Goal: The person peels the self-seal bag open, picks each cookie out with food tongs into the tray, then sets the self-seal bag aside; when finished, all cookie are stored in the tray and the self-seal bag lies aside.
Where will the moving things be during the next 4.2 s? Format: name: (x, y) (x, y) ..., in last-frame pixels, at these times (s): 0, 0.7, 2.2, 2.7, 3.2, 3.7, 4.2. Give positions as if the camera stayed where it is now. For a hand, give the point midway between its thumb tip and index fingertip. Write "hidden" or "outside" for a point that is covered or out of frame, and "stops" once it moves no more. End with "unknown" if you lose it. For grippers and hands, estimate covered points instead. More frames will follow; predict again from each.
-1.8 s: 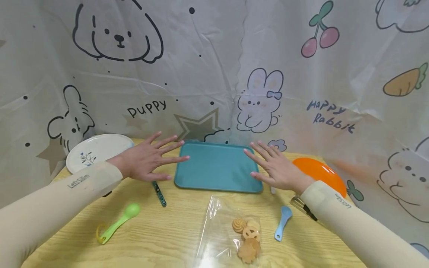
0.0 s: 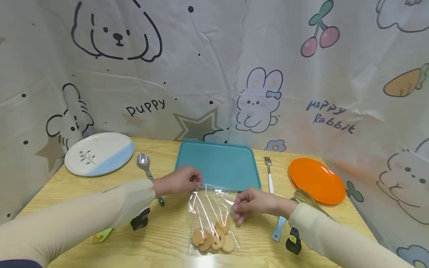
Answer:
left hand: (199, 185) (206, 186) (215, 198) (222, 199) stops
right hand: (234, 207) (216, 190) (236, 200) (234, 193) (238, 193) (244, 189) (238, 197)

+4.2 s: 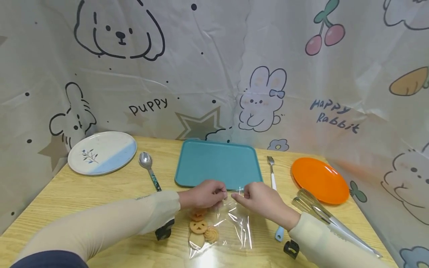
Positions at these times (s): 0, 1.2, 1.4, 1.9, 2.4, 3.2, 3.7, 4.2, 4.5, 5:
left hand: (224, 196) (222, 195) (222, 195) (221, 197) (210, 198) (211, 194) (212, 197) (209, 199) (196, 202) (193, 195)
right hand: (241, 197) (243, 202) (243, 201) (252, 201) (243, 205) (246, 211) (256, 221) (256, 221) (256, 226) (257, 228)

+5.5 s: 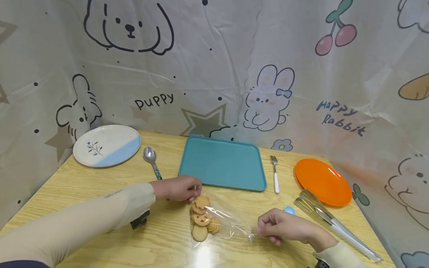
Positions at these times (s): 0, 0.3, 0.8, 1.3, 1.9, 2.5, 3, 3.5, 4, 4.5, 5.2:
clear self-seal cookie bag: (224, 219) (225, 217) (225, 217) (223, 220) (220, 217) (220, 217) (220, 217) (223, 213) (220, 211) stops
left hand: (198, 193) (199, 193) (197, 197) (195, 195) (195, 190) (210, 203) (210, 207) (211, 201) stops
right hand: (264, 230) (262, 229) (259, 235) (262, 243) (253, 212) (241, 210) (241, 207) (243, 196) (240, 205) (249, 204) (280, 196)

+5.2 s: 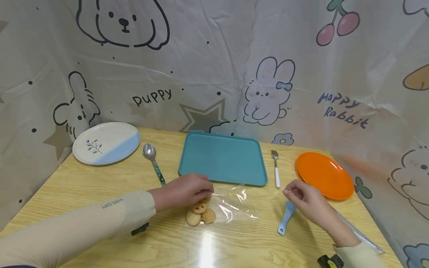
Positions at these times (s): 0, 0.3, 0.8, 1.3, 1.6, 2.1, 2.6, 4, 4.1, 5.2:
metal food tongs: (350, 226) (328, 208) (336, 217) (327, 205) (306, 215) (281, 213) (258, 214) (260, 217) (261, 219) (288, 226)
flower-shaped cookie: hidden hidden hidden hidden hidden hidden hidden (214, 197) (216, 198) (238, 201)
right hand: (281, 191) (316, 201) (332, 221) (324, 208) (304, 219) (281, 219) (262, 221) (261, 223) (263, 224) (289, 231)

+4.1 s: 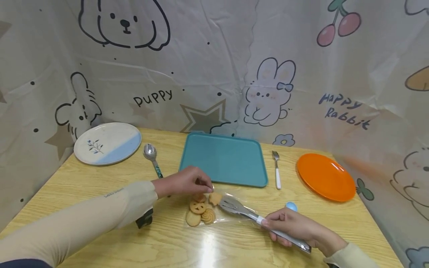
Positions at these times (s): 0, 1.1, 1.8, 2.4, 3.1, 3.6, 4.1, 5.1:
metal food tongs: (260, 220) (287, 227) (290, 179) (237, 152) (231, 151) (240, 154) (285, 185) (295, 212)
flower-shaped cookie: (216, 199) (238, 202) (252, 153) (206, 142) (202, 146) stops
right hand: (263, 225) (289, 232) (289, 187) (240, 158) (233, 156) (241, 159) (285, 191) (297, 215)

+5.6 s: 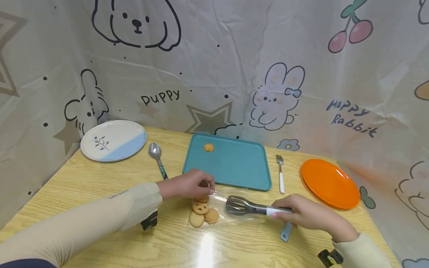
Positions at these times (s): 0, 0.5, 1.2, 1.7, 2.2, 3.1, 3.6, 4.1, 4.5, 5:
metal food tongs: (267, 211) (252, 209) (244, 210) (255, 213) (247, 211) (258, 213) (304, 224) (299, 182) (263, 160) (254, 158)
round cookie: hidden hidden (201, 199) (208, 199) (203, 199) (218, 197) (257, 200) (262, 157) (235, 147) (230, 149)
right hand: (270, 215) (257, 214) (247, 215) (258, 217) (251, 216) (262, 219) (307, 228) (298, 189) (264, 167) (258, 163)

